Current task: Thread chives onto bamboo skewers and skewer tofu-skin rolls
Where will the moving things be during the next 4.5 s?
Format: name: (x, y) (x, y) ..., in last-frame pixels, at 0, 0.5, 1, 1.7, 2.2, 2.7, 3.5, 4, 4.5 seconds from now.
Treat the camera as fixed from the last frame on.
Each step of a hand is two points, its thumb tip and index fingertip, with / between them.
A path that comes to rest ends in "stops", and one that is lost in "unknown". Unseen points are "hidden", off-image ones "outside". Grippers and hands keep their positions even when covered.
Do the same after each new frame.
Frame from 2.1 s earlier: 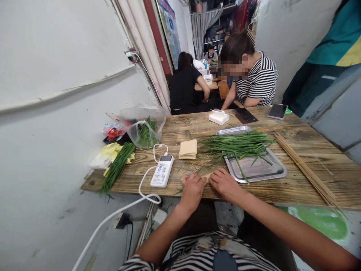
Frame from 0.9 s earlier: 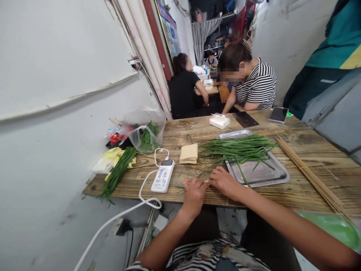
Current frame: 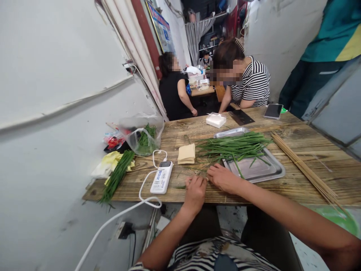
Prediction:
bamboo skewer: hidden hidden hidden hidden outside (310, 219) (227, 207) stops

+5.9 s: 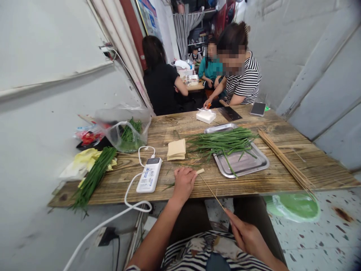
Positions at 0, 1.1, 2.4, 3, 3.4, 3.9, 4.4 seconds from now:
tofu-skin roll with chives: (198, 172) (198, 172) (199, 172) (206, 169) (236, 152) (239, 148) (196, 168)
bamboo skewer: (217, 199) (216, 198) (211, 193) (220, 184) (247, 170) (248, 165) (208, 181)
left hand: (196, 174)/(198, 174) (197, 174)/(198, 174) (197, 174)/(199, 174) (184, 178)/(180, 168) (182, 177)/(179, 168) (184, 174)/(182, 164) (195, 173)/(194, 166)
right hand: (234, 224)/(222, 207) (233, 224)/(222, 208) (216, 199)/(211, 205) (230, 199)/(225, 199) (255, 191)/(248, 186) (257, 190)/(249, 183) (217, 192)/(211, 196)

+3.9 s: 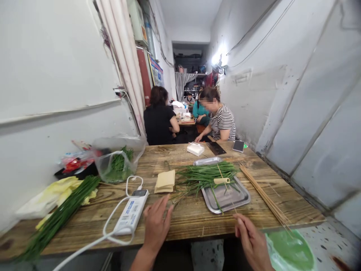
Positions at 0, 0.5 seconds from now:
tofu-skin roll with chives: (222, 181) (183, 202)
bamboo skewer: (230, 197) (195, 216)
left hand: (171, 207)/(170, 196) (182, 206)/(182, 198)
right hand: (238, 223)/(232, 217) (203, 228)/(197, 236)

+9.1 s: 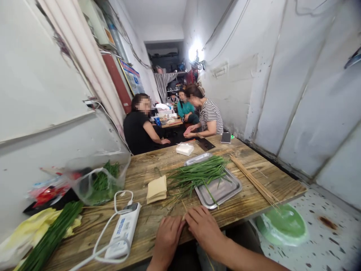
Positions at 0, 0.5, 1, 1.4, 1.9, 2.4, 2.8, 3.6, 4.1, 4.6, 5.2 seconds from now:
tofu-skin roll with chives: (184, 219) (200, 194) (240, 166) (260, 164) (257, 164) stops
bamboo skewer: (201, 241) (216, 220) (253, 180) (275, 176) (274, 177) stops
square tofu-skin sheet: hidden hidden hidden hidden hidden (155, 185) (157, 185) (156, 184) (177, 205) (179, 211) (180, 211)
left hand: (184, 223)/(185, 219) (198, 199)/(196, 199) (199, 198)/(197, 184) (184, 210)/(186, 201) (186, 209)/(189, 209) (165, 196)/(167, 191) (158, 193)/(160, 190) (157, 190)/(158, 187) (180, 215)/(183, 213) (183, 222)/(185, 219) (183, 218)/(188, 212)
right hand: (187, 226)/(184, 218) (207, 201)/(205, 184) (254, 179)/(251, 181) (270, 171)/(271, 176) unknown

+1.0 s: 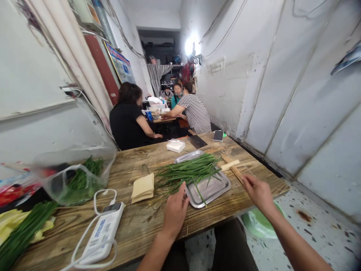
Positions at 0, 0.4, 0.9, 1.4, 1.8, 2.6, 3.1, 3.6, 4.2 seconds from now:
tofu-skin roll with chives: (230, 165) (249, 163) (246, 163) stops
bamboo skewer: (241, 178) (262, 174) (261, 176) stops
square tofu-skin sheet: hidden hidden hidden (140, 184) (143, 183) (141, 182) (164, 204) (165, 211) (166, 210)
left hand: (187, 197)/(186, 183) (171, 209)/(173, 200) (173, 207)/(177, 208) (152, 194)/(153, 189) (144, 191)/(146, 188) (143, 189)/(144, 185) (167, 214)/(170, 212) (169, 222)/(172, 218) (170, 218)/(174, 211)
right hand: (242, 178)/(240, 179) (258, 170)/(259, 174) unknown

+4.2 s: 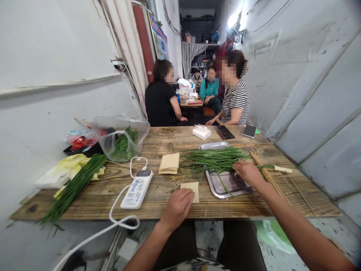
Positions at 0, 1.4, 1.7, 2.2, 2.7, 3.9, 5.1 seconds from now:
small bunch of chives: hidden (219, 168) (219, 168) (217, 171) (223, 177) (226, 182) (218, 182)
left hand: (191, 199)/(196, 194) (191, 199)/(195, 195) (191, 199)/(195, 195) (202, 187)/(209, 180) (221, 180)/(223, 181) (222, 185)/(219, 196) (218, 186)/(214, 198)
right hand: (234, 167)/(235, 172) (232, 167)/(233, 167) (233, 165)/(235, 171) (233, 165)/(230, 166) (241, 178)/(234, 170) (236, 189)/(234, 170) (226, 187)/(219, 176)

